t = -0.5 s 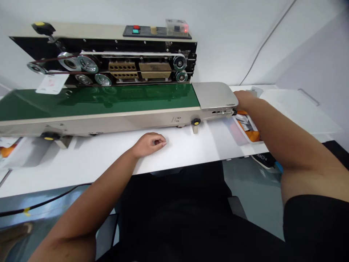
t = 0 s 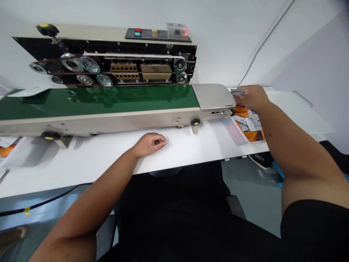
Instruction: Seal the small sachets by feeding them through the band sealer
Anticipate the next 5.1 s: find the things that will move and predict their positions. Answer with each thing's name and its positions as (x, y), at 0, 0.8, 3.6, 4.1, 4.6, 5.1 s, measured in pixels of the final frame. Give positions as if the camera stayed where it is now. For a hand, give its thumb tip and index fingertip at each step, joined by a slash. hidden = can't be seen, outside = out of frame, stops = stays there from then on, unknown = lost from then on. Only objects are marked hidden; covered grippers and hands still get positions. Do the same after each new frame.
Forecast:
bunch of white sachets: hidden (171, 140) (171, 147) (171, 147) (174, 146) (171, 148)
white sachet: hidden hidden (172, 146) (201, 96) (179, 80) (179, 80)

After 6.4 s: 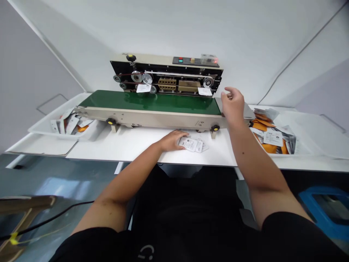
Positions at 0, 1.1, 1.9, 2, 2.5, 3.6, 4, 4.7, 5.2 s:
white sachet: (189, 143) (212, 92) (179, 92) (179, 92) (179, 92) (179, 92) (179, 92) hidden hidden
white sachet: hidden (193, 145) (188, 139) (190, 138) hidden (152, 90) stops
white sachet: hidden hidden hidden (198, 145) (198, 145) (211, 129) (214, 93) (204, 91) (204, 91)
left hand: (185, 150)/(189, 135) (188, 153)/(193, 138) (183, 135)/(183, 135) (184, 137)/(186, 133) (185, 141)/(189, 133) stops
right hand: (220, 95)/(220, 93) (215, 94)/(218, 93) (195, 135)/(194, 130) (196, 136)/(196, 127) unknown

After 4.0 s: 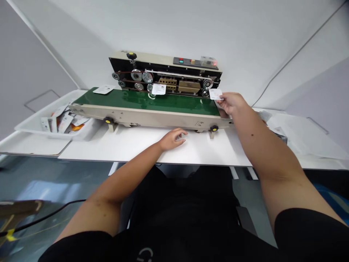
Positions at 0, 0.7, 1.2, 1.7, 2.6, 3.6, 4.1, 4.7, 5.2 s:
white sachet: (216, 94) (209, 91) (209, 91) (209, 91) (209, 91) hidden hidden hidden hidden
bunch of white and orange sachets: hidden hidden (274, 136) (286, 133) (314, 125) (194, 144) (198, 143) stops
white sachet: hidden hidden hidden hidden hidden (185, 140) (227, 95) (120, 86) (120, 86)
left hand: (184, 141)/(187, 135) (186, 141)/(188, 138) (186, 140)/(187, 139) (187, 141)/(186, 141) (187, 140)/(185, 142) (187, 143)/(184, 140) (184, 139)/(183, 132) (190, 156)/(194, 143) (190, 150)/(194, 147)
right hand: (218, 98)/(221, 93) (276, 137)/(290, 129) (269, 145)/(280, 139) unknown

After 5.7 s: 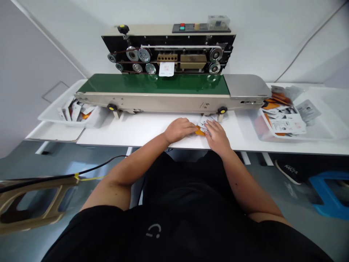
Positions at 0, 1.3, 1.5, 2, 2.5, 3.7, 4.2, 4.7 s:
orange sachet: (200, 132) (218, 62) (84, 74) stops
white sachet: hidden (184, 130) (182, 125) (180, 122) (221, 71) (94, 70) stops
white sachet: hidden hidden hidden hidden (179, 122) (182, 112) (200, 86) (120, 66)
left hand: (193, 131)/(196, 131) (187, 142)/(191, 122) (186, 137)/(189, 120) (185, 122)/(181, 105) (186, 126)/(186, 119) (178, 115)/(177, 115) (185, 124)/(185, 117) (187, 127)/(186, 120)
right hand: (205, 132)/(202, 124) (228, 68)/(227, 65) (229, 62)/(230, 60) (187, 125)/(185, 124) (234, 70)/(230, 73) (190, 119)/(191, 113) (216, 92)/(217, 92) (227, 67)/(227, 70)

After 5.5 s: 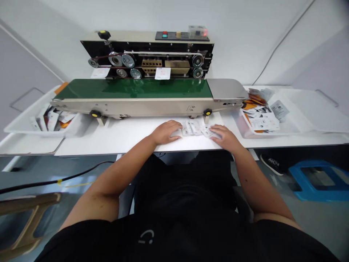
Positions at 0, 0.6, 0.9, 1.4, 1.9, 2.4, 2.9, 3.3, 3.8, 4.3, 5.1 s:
white sachet: (210, 132) (216, 99) (200, 89) (175, 74) (175, 74) (175, 74) (175, 74) (175, 74) (175, 74) (175, 74) hidden
white sachet: hidden (194, 129) (194, 129) (191, 130) (202, 133) (202, 130) (206, 68) (183, 67) stops
white sachet: hidden hidden hidden hidden (187, 134) (183, 134) (185, 133) (183, 133) (179, 134) (178, 135) (207, 129)
right hand: (211, 137)/(208, 130) (223, 105)/(223, 104) unknown

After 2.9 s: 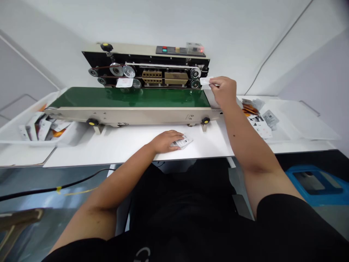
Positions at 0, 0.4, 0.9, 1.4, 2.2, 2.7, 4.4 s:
white sachet: (206, 82) (187, 82) (187, 82) (187, 82) (187, 82) (187, 82) hidden
white sachet: (184, 141) (183, 141) (178, 142) (177, 142) (206, 137) (211, 99) (145, 84)
white sachet: hidden hidden hidden hidden (179, 138) (179, 139) (207, 85)
left hand: (180, 149)/(185, 138) (180, 149)/(184, 134) (179, 145)/(182, 135) (175, 143)/(179, 134) (180, 144)/(178, 135) (180, 145)/(179, 136) (169, 129)/(168, 127)
right hand: (209, 85)/(206, 84) (194, 113)/(191, 108) (181, 155)/(182, 142) (181, 159)/(179, 150) (206, 137)/(209, 132) (216, 103)/(215, 100) (209, 87)/(212, 86)

